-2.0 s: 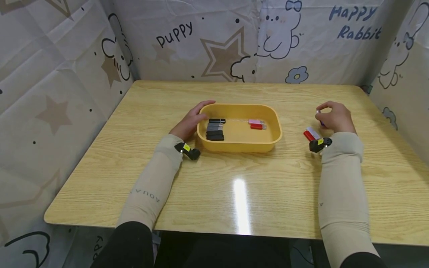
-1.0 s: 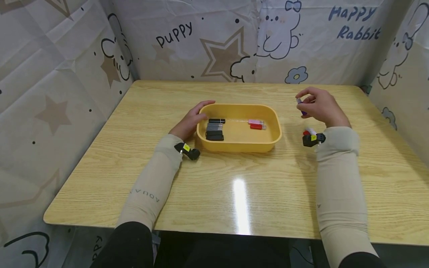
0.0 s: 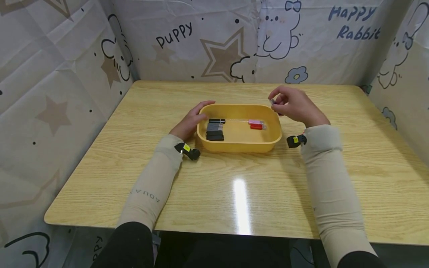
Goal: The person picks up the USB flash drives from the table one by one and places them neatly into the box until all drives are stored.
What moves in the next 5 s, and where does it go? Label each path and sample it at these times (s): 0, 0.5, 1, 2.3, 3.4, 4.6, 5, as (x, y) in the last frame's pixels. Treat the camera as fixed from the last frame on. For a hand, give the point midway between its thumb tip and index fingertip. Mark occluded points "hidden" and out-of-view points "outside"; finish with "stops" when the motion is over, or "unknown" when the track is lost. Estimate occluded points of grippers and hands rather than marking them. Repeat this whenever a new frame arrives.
purple USB flash drive: (276, 107) (264, 108) (261, 111) hidden (262, 131) hidden hidden
right hand: (264, 105) (256, 110) (253, 114) (246, 122) (248, 126) stops

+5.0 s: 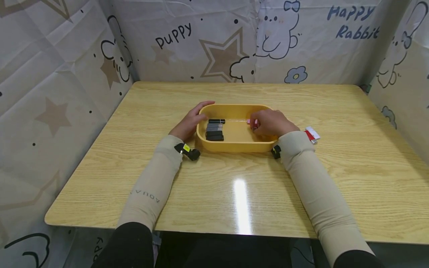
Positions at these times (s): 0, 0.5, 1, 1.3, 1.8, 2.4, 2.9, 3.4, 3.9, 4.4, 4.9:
right hand: (247, 130) (247, 130) (248, 130) (249, 129) (248, 125) (258, 114) (271, 112) (284, 114) (294, 118) (298, 123) (300, 127)

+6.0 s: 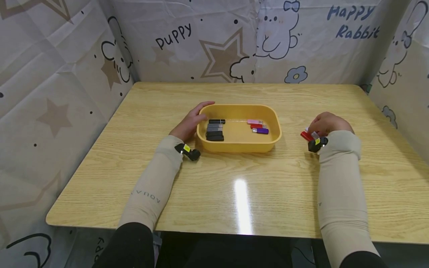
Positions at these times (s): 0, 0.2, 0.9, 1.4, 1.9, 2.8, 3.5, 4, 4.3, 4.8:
pale lavender USB flash drive: (312, 133) (312, 133) (312, 134) (312, 132) (310, 125) (299, 117) (291, 116) (284, 116) (280, 116) (272, 114)
right hand: (301, 130) (301, 130) (301, 131) (301, 129) (298, 122) (288, 116) (280, 116) (273, 116) (269, 116) (264, 115)

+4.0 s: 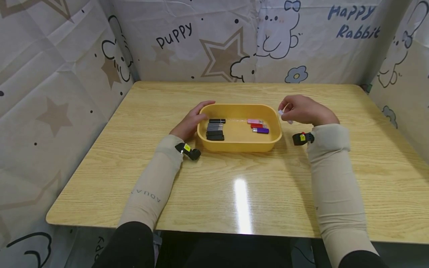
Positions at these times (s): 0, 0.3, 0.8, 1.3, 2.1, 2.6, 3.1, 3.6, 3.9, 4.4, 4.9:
pale lavender USB flash drive: (285, 116) (280, 115) (273, 114) (267, 118) (262, 124) (259, 127) (258, 130) stops
right hand: (274, 116) (270, 115) (265, 115) (258, 119) (252, 125) (250, 128) (250, 130) stops

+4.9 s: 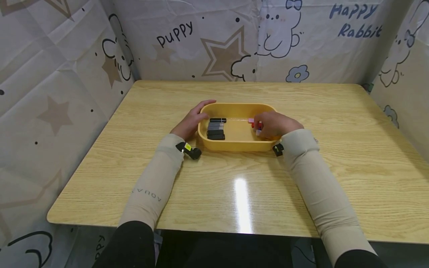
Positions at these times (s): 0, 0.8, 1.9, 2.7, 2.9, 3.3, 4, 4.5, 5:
right hand: (251, 133) (250, 134) (253, 134) (254, 133) (254, 133) (255, 132) (259, 121) (268, 118) (276, 119)

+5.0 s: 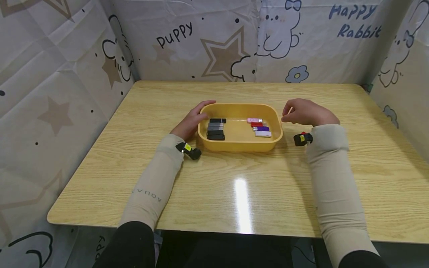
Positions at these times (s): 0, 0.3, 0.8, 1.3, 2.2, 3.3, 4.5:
right hand: (276, 119) (281, 119) (290, 122) (292, 128) (294, 133) (295, 135) (295, 136)

